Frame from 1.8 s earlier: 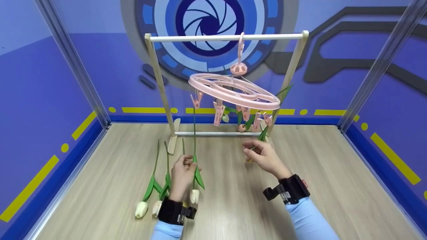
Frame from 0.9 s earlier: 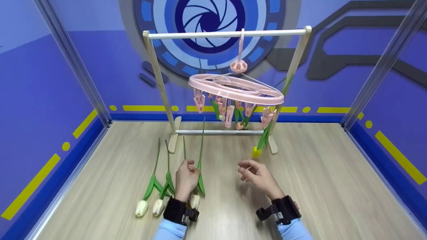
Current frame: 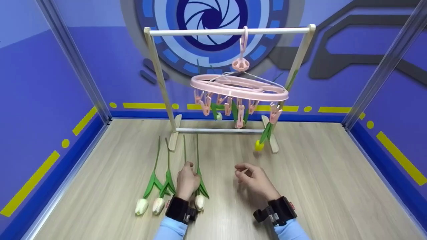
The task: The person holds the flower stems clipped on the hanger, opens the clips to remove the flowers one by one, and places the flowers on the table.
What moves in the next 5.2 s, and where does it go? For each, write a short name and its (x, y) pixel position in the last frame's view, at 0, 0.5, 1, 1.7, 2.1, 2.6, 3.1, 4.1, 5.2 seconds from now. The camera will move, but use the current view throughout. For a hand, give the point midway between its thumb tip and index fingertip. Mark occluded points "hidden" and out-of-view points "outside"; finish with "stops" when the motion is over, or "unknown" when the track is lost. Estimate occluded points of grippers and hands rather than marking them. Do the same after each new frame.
yellow tulip: (272, 123) (272, 123) (272, 123) (272, 123) (272, 123) (272, 123) (272, 123) (269, 125) (256, 136)
left hand: (197, 171) (197, 172) (198, 171) (203, 166) (214, 165) (236, 157) (251, 145) stops
right hand: (238, 172) (237, 176) (240, 175) (264, 153) (279, 133) (284, 114) (281, 107) (275, 115) (256, 137)

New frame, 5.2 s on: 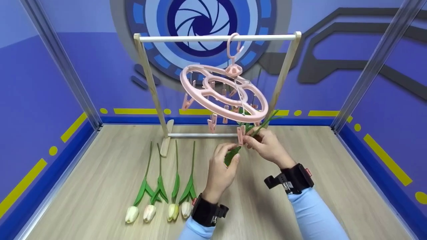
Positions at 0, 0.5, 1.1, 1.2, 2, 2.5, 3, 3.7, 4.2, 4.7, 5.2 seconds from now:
yellow tulip: (244, 141) (239, 141) (233, 139) (233, 139) (229, 137) stops
left hand: (240, 152) (237, 154) (233, 152) (232, 152) (227, 150) (226, 150) (227, 150) stops
right hand: (247, 141) (239, 142) (242, 138) (243, 137) (235, 134) (237, 136) (238, 139) (238, 141) stops

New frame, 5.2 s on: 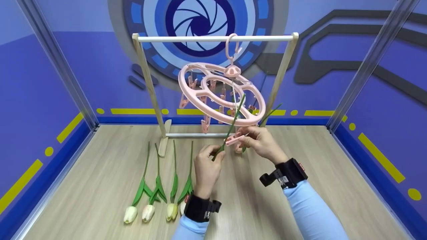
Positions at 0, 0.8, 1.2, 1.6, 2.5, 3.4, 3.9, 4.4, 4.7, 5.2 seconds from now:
yellow tulip: (225, 139) (225, 140) (225, 140) (223, 141) (208, 151) (197, 155) (192, 154) (189, 155) (188, 157) (193, 161)
left hand: (226, 152) (226, 152) (226, 153) (224, 153) (212, 159) (203, 159) (197, 159) (195, 158) (194, 159) (198, 163)
right hand: (240, 140) (241, 139) (242, 137) (242, 137) (244, 132) (250, 134) (253, 143) (253, 158) (251, 164) (249, 166)

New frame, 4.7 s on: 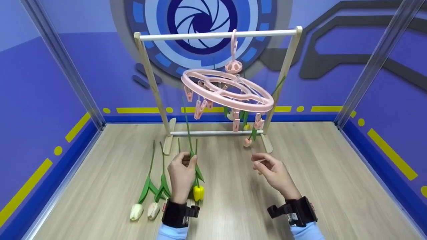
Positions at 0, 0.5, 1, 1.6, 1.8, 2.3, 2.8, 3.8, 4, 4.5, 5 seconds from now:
yellow tulip: (192, 155) (203, 153) (209, 160) (210, 168) (211, 170) (211, 174) (212, 178) (214, 186) stops
left hand: (198, 157) (202, 161) (208, 165) (210, 170) (209, 172) (208, 176) (210, 178) (211, 178) (209, 178) (212, 172) (219, 170)
right hand: (255, 162) (253, 163) (252, 164) (251, 165) (250, 166) (246, 168) (246, 169) (246, 169) (247, 169) (252, 166) (270, 141)

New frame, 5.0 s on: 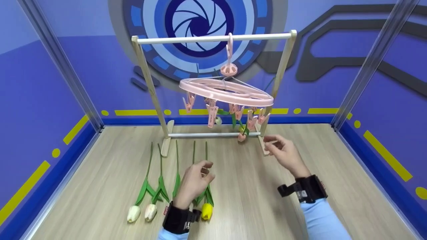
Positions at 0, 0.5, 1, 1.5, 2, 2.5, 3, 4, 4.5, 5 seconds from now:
pink tulip: (248, 125) (248, 125) (248, 125) (248, 125) (248, 125) (248, 125) (248, 125) (249, 144) (241, 143) (240, 148)
left hand: (216, 171) (223, 171) (227, 171) (229, 172) (235, 174) (238, 167) (238, 168) (245, 150) (247, 144) (247, 151)
right hand: (266, 143) (272, 119) (273, 104) (265, 112) (252, 118) (256, 130) (260, 114) (247, 122) (239, 125) (239, 131)

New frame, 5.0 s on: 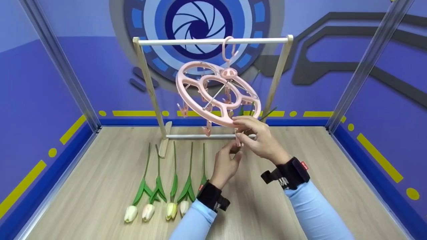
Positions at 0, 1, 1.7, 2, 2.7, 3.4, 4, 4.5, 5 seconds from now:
pink tulip: (240, 145) (231, 142) (227, 142) (226, 142) (228, 142) (228, 142) (222, 140) stops
left hand: (244, 152) (234, 159) (229, 158) (229, 158) (229, 157) (231, 157) (227, 156) stops
right hand: (237, 131) (243, 141) (235, 138) stops

